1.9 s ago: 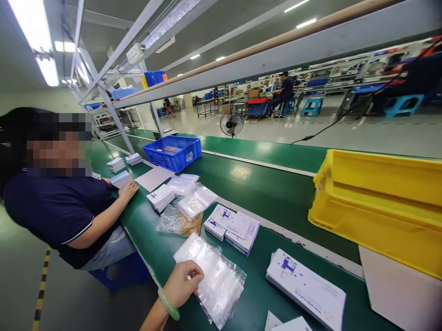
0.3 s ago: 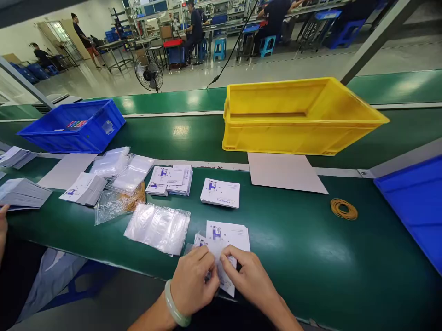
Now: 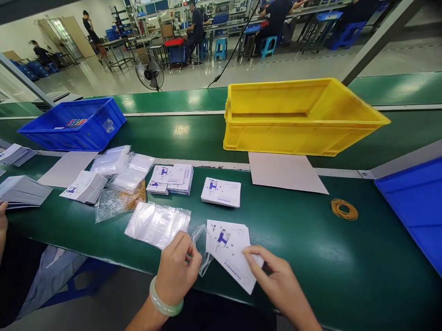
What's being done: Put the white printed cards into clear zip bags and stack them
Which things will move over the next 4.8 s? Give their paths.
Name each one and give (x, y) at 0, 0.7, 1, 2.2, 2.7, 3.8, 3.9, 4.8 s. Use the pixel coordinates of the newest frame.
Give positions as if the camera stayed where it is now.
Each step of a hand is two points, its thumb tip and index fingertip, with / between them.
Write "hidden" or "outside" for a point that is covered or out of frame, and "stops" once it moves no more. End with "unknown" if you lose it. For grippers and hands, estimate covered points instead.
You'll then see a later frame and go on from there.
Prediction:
white printed card: (236, 258) (236, 280) (230, 261) (227, 264) (226, 274) (305, 242) stops
clear zip bag: (199, 249) (201, 244) (210, 242) (227, 261) (226, 274) (312, 242) stops
white printed card: (231, 233) (231, 233) (231, 233) (231, 233) (231, 233) (245, 255) (243, 250) (238, 251)
left hand: (190, 247)/(193, 259) (212, 248)/(219, 251) (222, 262)/(230, 261) (221, 259)/(216, 260) (228, 270)/(224, 278) (246, 282)/(242, 234) (232, 269)/(220, 225) (166, 234)/(169, 239)
right hand: (246, 256)/(243, 262) (251, 276)/(237, 271) (238, 261)/(227, 252) (236, 257)/(230, 266) (229, 270)/(226, 281) (250, 241)/(246, 241) (252, 240)/(249, 239) (248, 244)/(246, 243)

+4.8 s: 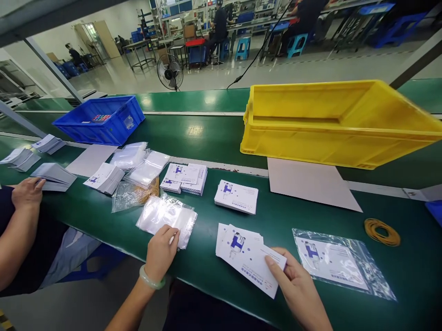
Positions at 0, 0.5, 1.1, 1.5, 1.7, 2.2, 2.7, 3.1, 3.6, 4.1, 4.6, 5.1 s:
white printed card: (252, 260) (221, 267) (227, 278) (227, 281) (226, 280) (235, 271) (280, 274) (252, 290) (233, 266) (252, 279) (241, 290) (330, 267)
clear zip bag: (174, 223) (203, 226) (224, 239) (219, 240) (220, 242) (212, 252) (214, 251) (214, 254) (229, 260) (250, 276) (240, 288) (342, 264)
left hand: (177, 232)/(179, 237) (206, 242)/(209, 245) (228, 270)/(223, 276) (225, 270)/(230, 273) (223, 264)/(225, 277) (225, 275)/(227, 284) (210, 250)/(210, 264) (227, 261)/(231, 275) (225, 254)/(226, 269) (233, 266)/(228, 274) (239, 285)/(236, 297) (243, 275)/(250, 230)
right hand: (264, 254)/(260, 252) (230, 260)/(221, 259) (229, 263)/(229, 276) (230, 266)/(226, 277) (230, 266)/(226, 277) (238, 263)/(238, 274) (295, 283)/(285, 275) (256, 284)/(242, 266) (224, 289)/(236, 247) (260, 278)/(248, 282) (244, 288)/(236, 298) (387, 276)/(378, 271)

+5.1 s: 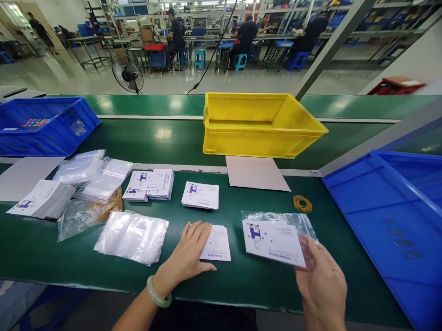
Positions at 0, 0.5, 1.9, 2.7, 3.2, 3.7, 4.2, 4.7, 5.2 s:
white printed card: (211, 243) (215, 255) (195, 275) (196, 277) (205, 270) (212, 269) (220, 269) (195, 258) (204, 263)
clear zip bag: hidden hidden (195, 237) (192, 241) (197, 251) (196, 248) (190, 249) (193, 255) (201, 255)
clear zip bag: hidden hidden (175, 225) (177, 224) (190, 225) stops
left hand: (213, 271)/(215, 226) (222, 283)/(218, 237) (195, 261)/(188, 272) (182, 250)/(186, 260) (185, 257)/(186, 268) (186, 251)/(189, 263) (187, 247)/(193, 259) (190, 250)/(189, 265) (190, 251)/(186, 230)
right hand: (305, 238)/(301, 236) (228, 244)/(224, 241) (199, 257)/(199, 263) (197, 255)/(199, 268) (204, 250)/(206, 262) unknown

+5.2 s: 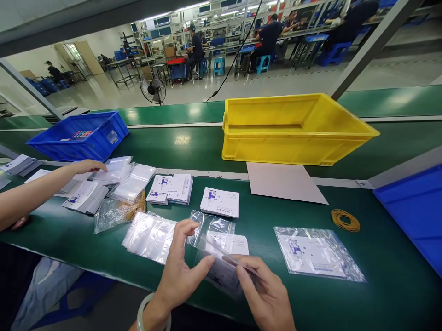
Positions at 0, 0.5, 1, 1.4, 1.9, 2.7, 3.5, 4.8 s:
white printed card: (224, 270) (222, 291) (260, 280) (320, 253) stops
clear zip bag: (221, 262) (222, 286) (261, 272) (327, 252) stops
white printed card: (232, 246) (232, 246) (232, 246) (232, 246) (241, 246) (226, 266) (227, 266) (211, 263)
clear zip bag: (211, 228) (211, 228) (211, 228) (210, 230) (204, 238) (221, 235) (223, 255) (208, 259)
left hand: (210, 256)/(206, 235) (219, 275)/(214, 283) (234, 269)/(228, 251) (219, 250)/(222, 255) (210, 256)/(208, 268) (219, 261)/(221, 269) (216, 272)/(219, 283) (202, 251)/(203, 267)
right hand: (236, 267)/(228, 266) (236, 282)/(229, 291) (288, 260)/(277, 264) (318, 258)/(323, 253) (253, 244)/(255, 247) (226, 261)/(222, 270) (233, 262)/(231, 271) (245, 291)/(242, 249)

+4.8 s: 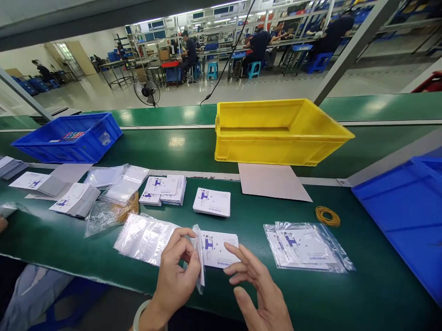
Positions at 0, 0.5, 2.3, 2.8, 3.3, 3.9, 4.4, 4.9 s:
white printed card: (199, 257) (221, 274) (201, 317) (210, 313) (211, 313) (208, 295) (312, 251) (300, 249)
clear zip bag: (198, 256) (217, 265) (189, 312) (196, 307) (204, 304) (206, 289) (320, 246) (305, 249)
white printed card: (221, 249) (221, 249) (221, 249) (221, 249) (221, 249) (221, 249) (221, 249) (230, 262)
left hand: (193, 249)/(194, 265) (200, 255)/(196, 234) (210, 274)/(194, 279) (193, 259)/(182, 269) (210, 279)/(205, 289) (206, 280)/(201, 291) (221, 272)/(223, 230) (230, 289)/(225, 239)
right hand: (233, 285)/(231, 246) (225, 267)/(214, 264) unknown

